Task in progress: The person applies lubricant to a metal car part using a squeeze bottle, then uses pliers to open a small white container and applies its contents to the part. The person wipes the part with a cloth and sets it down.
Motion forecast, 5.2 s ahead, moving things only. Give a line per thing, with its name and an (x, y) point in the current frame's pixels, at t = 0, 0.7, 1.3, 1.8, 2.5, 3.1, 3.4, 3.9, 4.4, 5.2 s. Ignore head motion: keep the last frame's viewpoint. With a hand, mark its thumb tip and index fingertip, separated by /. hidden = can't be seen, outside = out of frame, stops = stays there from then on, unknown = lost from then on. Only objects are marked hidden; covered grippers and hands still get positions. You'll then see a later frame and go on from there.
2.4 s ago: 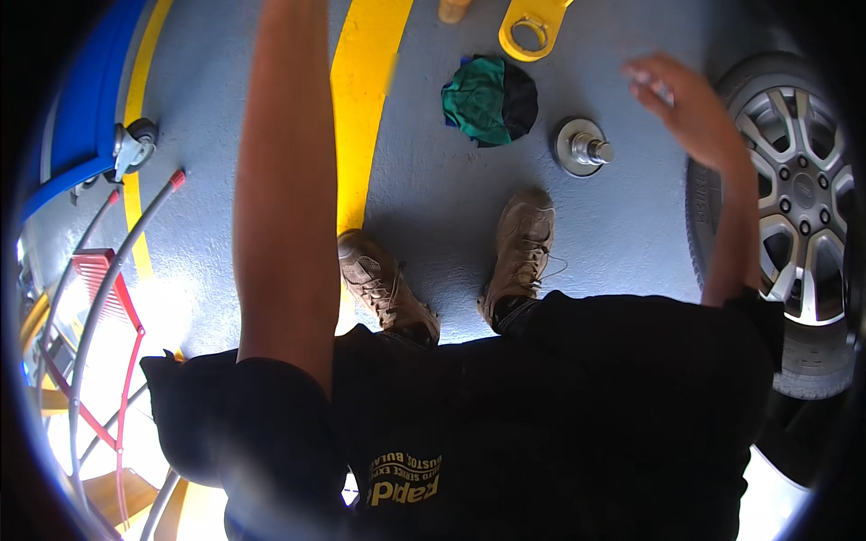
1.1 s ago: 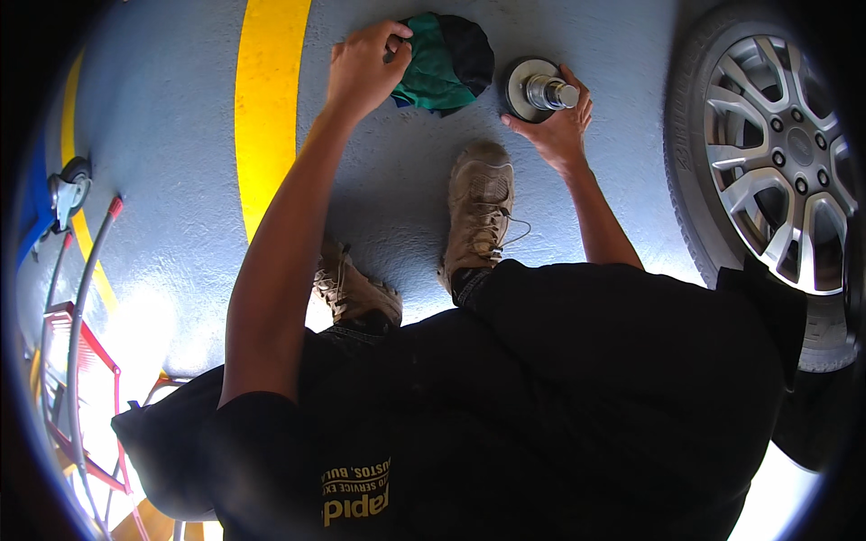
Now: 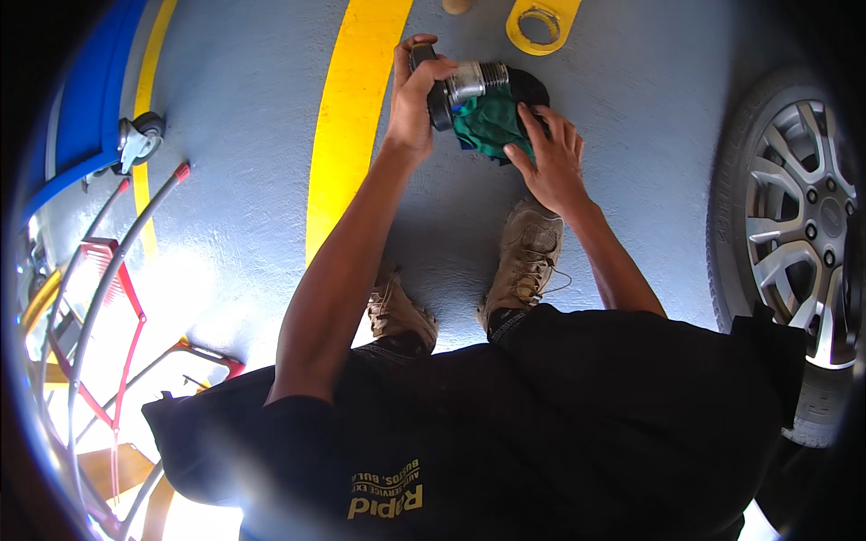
round lift pad with threaded metal stem: (453, 84) (460, 106) (442, 100) (442, 95) (444, 96) (445, 105) (445, 106) (447, 115) (438, 115) (445, 113)
oil squeeze bottle with red nozzle: (457, 5) outside (519, 61) (516, 64) (537, 79) (541, 83) (544, 70) (550, 66) (558, 62) hidden
left hand: (443, 67)/(435, 41) (464, 112)/(444, 71) (431, 90)/(424, 57) (434, 89)/(428, 58) (438, 88)/(426, 54) (437, 84)/(424, 52) stops
right hand: (498, 153)/(516, 107) (474, 4)/outside (518, 84)/(501, 42) (519, 80)/(492, 57) (535, 99)/(532, 63) (547, 91)/(545, 57) (554, 66)/(556, 48) (521, 57)/(538, 35) (513, 61)/(530, 32) (502, 66)/(523, 26)

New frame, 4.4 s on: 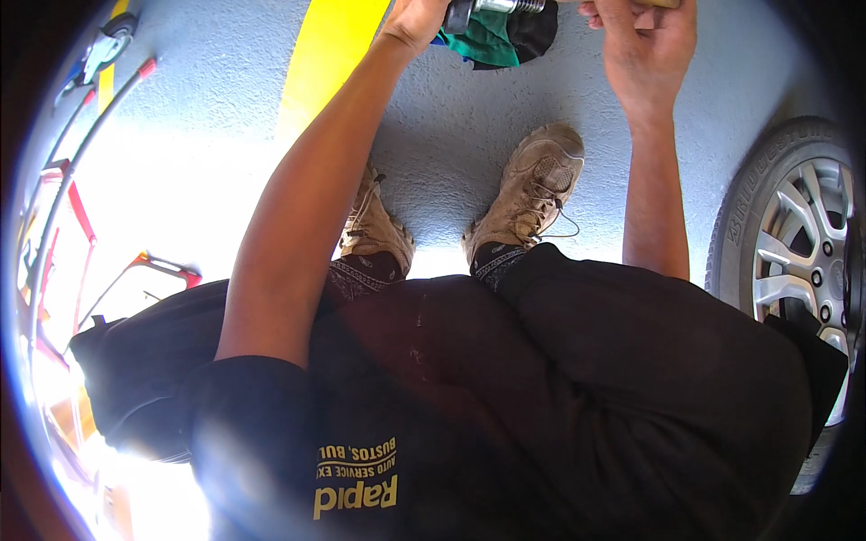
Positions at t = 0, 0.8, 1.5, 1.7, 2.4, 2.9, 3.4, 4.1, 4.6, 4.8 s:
round lift pad with threaded metal stem: (479, 8) (488, 8) (484, 8) (487, 8) (491, 5) (493, 2) (503, 5) (486, 3) stops
oil squeeze bottle with red nozzle: (647, 3) hidden hidden hidden hidden hidden hidden hidden hidden (589, 3)

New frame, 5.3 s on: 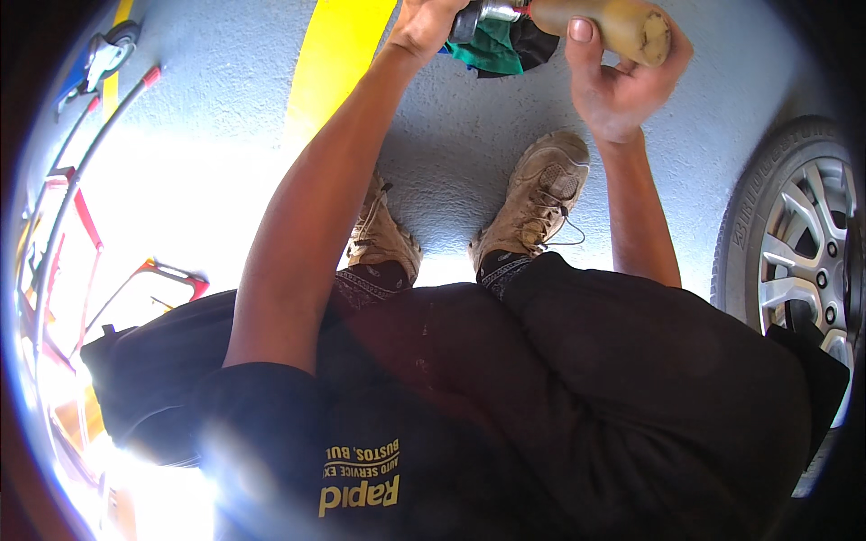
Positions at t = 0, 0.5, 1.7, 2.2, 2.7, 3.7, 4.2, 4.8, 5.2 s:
round lift pad with threaded metal stem: (483, 14) (489, 12) outside hidden hidden hidden hidden hidden hidden
oil squeeze bottle with red nozzle: (602, 20) hidden (710, 16) hidden hidden hidden hidden hidden hidden
right hand: (566, 28)/(640, 6) outside (759, 34)/(728, 15) unknown

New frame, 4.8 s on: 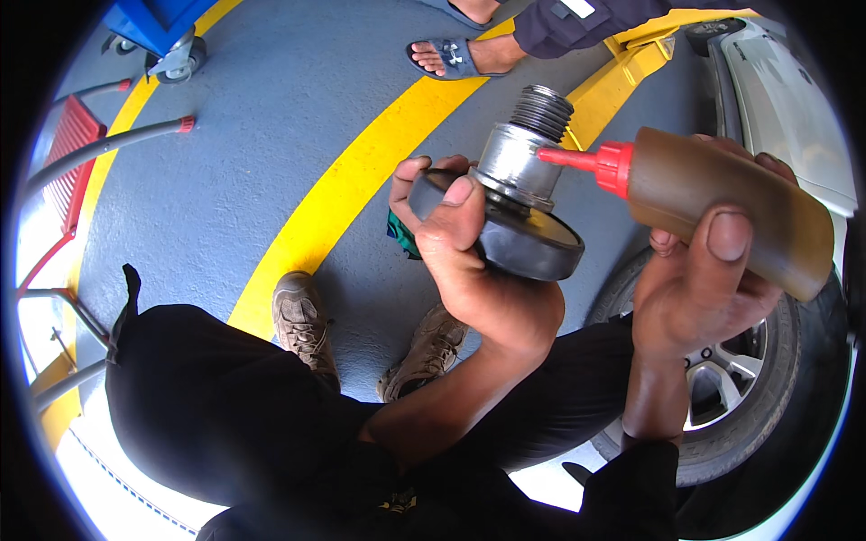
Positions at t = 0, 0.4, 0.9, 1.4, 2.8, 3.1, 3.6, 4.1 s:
round lift pad with threaded metal stem: (507, 197) (502, 199) (518, 190) (542, 201) (546, 220) (511, 188) (507, 185) (520, 200)
oil squeeze bottle with red nozzle: (716, 202) (730, 221) (743, 225) (753, 226) (761, 268) (748, 253) (739, 208) (706, 203)
left hand: (452, 190)/(422, 153) (488, 198)/(415, 133) (594, 255)/(444, 106) (569, 287)/(519, 120) (559, 327)/(525, 129) (459, 216)/(436, 76) (431, 179)/(505, 132) (438, 186)/(523, 138)
right hand: (707, 216)/(730, 133) (709, 229)/(758, 145) (754, 254)/(780, 165) (742, 249)/(783, 164) (795, 307)/(815, 206) (759, 278)/(794, 195) (758, 215)/(766, 155) (698, 210)/(703, 131)

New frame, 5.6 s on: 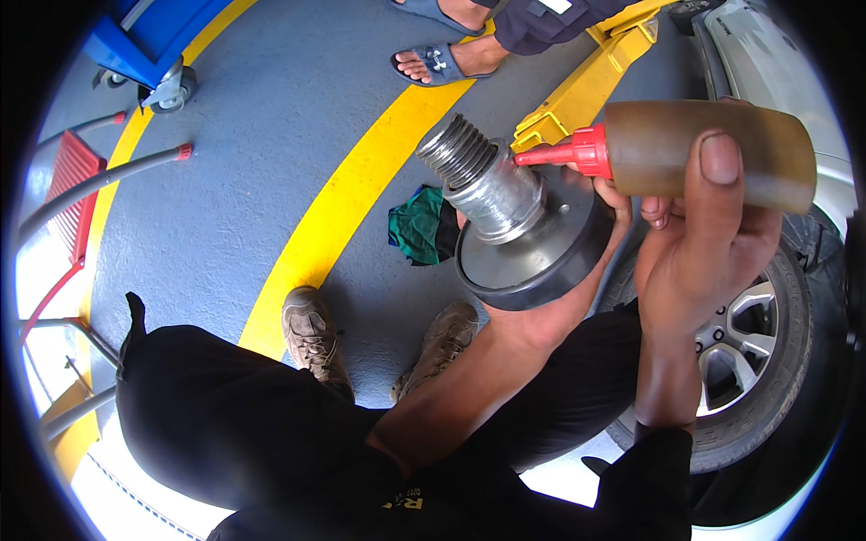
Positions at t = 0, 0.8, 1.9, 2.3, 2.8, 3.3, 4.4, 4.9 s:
round lift pad with threaded metal stem: (518, 218) (527, 243) (534, 269) (538, 259) (538, 255) (531, 247) (530, 219) (456, 204)
oil squeeze bottle with red nozzle: (694, 154) (689, 148) (664, 136) (679, 148) (699, 164) (715, 199) (721, 213) (603, 203)
left hand: (487, 177)/(530, 138) (503, 178)/(560, 154) (515, 187)/(578, 163) (516, 189)/(583, 161) (513, 195)/(581, 165) (502, 193)/(554, 163) (441, 204)/(552, 147) (375, 198)/(422, 154)
right hand: (721, 148)/(707, 93) (731, 135)/(696, 119) (696, 81)/(658, 130) (726, 100)/(677, 125) (740, 141)/(706, 112) (742, 183)/(736, 126) (754, 208)/(740, 158) (617, 185)/(578, 188)

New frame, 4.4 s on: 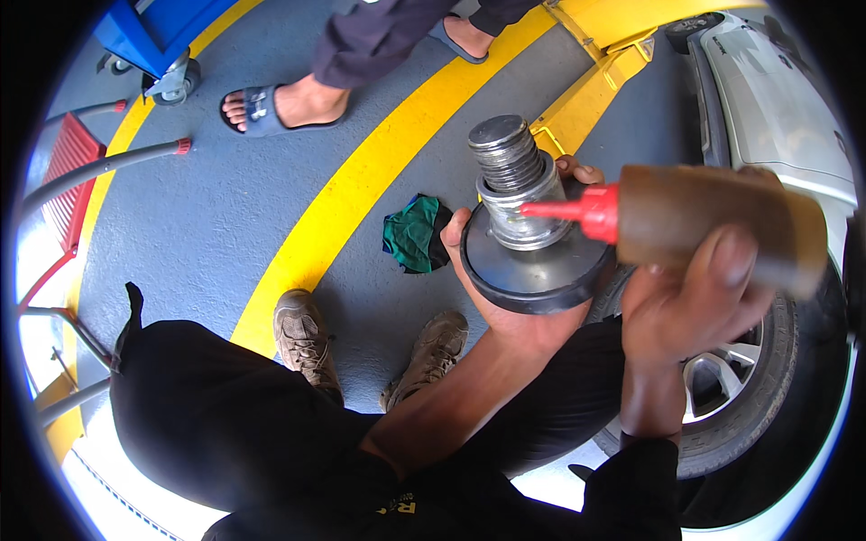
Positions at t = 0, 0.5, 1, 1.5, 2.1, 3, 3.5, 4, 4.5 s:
round lift pad with threaded metal stem: (529, 227) (455, 212) (461, 217) (470, 223) (465, 244) (495, 227) (489, 222) (507, 206) (511, 195)
oil squeeze bottle with red nozzle: (706, 223) (592, 215) (527, 276) (527, 279) (548, 270) stops
left hand: (445, 210)/(552, 160) (378, 203)/(424, 162) (417, 198)/(472, 186) (448, 196)/(487, 197) (458, 210)/(496, 220) (457, 212)/(476, 220) (452, 202)/(461, 209) (496, 186)/(474, 212) (510, 184)/(482, 200)
right hand: (737, 216)/(725, 173) (606, 198)/(568, 200) (535, 270)/(506, 263) (517, 280)/(501, 271) (489, 275)/(536, 237) (497, 252)/(517, 238) (492, 240)/(511, 228) (532, 196)/(522, 200) (533, 179)/(531, 187)

